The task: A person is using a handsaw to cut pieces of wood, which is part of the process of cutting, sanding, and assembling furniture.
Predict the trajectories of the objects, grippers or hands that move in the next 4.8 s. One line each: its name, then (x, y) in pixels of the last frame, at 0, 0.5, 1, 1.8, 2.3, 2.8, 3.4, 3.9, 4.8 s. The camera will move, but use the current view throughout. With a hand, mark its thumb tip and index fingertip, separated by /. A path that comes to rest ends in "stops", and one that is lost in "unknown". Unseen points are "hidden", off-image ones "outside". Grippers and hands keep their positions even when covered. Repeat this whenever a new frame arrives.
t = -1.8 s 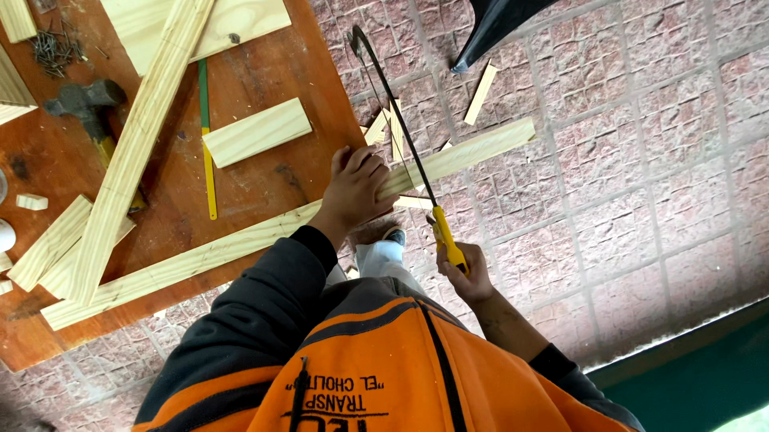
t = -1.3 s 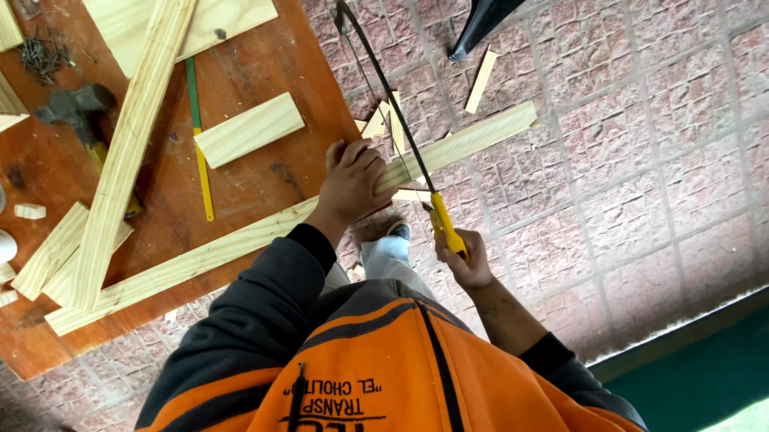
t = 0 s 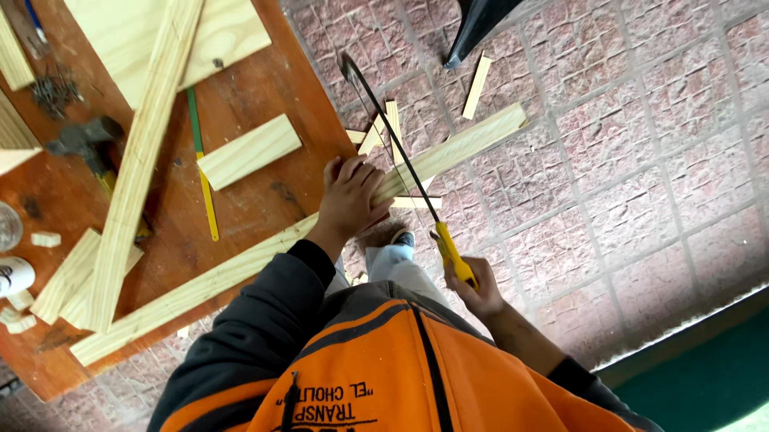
hacksaw with yellow handle: (408, 170) (411, 164) (379, 110) (404, 148) (417, 182) (373, 110) (430, 210) (385, 110) (399, 124)
right hand: (449, 280)/(452, 290) (453, 254)/(457, 271) (405, 185)/(411, 209) (438, 244)/(444, 263) (457, 278)/(464, 297) (409, 206)/(417, 227) (464, 305)/(473, 321) (424, 203)/(431, 225) (438, 236)/(443, 249)

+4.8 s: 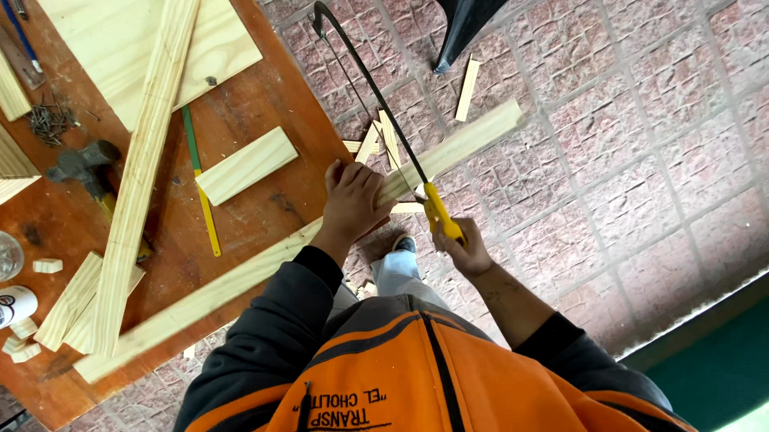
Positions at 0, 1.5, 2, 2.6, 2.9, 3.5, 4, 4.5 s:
hacksaw with yellow handle: (394, 127) (397, 130) (420, 171) (392, 118) (404, 149) (398, 127) (443, 188) (402, 157)
right hand: (440, 236)/(446, 249) (442, 239)/(449, 257) (461, 266)/(466, 282) (440, 230)/(444, 234) (446, 251)/(451, 263) (442, 234)/(448, 250) (485, 281)/(487, 268) (436, 218)/(436, 193)

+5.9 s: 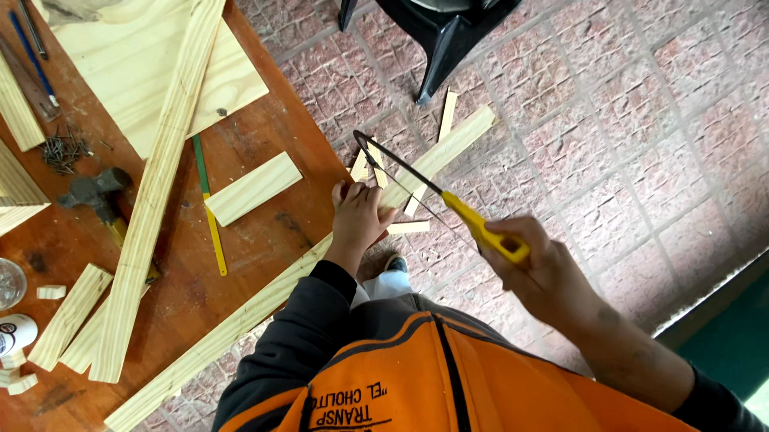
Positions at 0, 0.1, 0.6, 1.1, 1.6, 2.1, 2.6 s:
hacksaw with yellow handle: (437, 193) (427, 179) (366, 123) (389, 165) (442, 199) (433, 215) (417, 223)
long pine strip with chipped end: (302, 268) (302, 268) (310, 256) (308, 264) (299, 273) (301, 287) (272, 281)
left hand: (391, 209)/(377, 195) (391, 210)/(378, 195) (393, 210)/(379, 187) (393, 209)/(383, 183) (391, 213)/(381, 190) (384, 222)/(376, 193) (377, 224)/(370, 197)
right hand: (486, 257)/(485, 227) (470, 235)/(470, 212) (391, 167)/(392, 150) (422, 225)/(424, 202) (487, 265)/(491, 238) (475, 279)/(480, 279) (455, 279)/(459, 270)

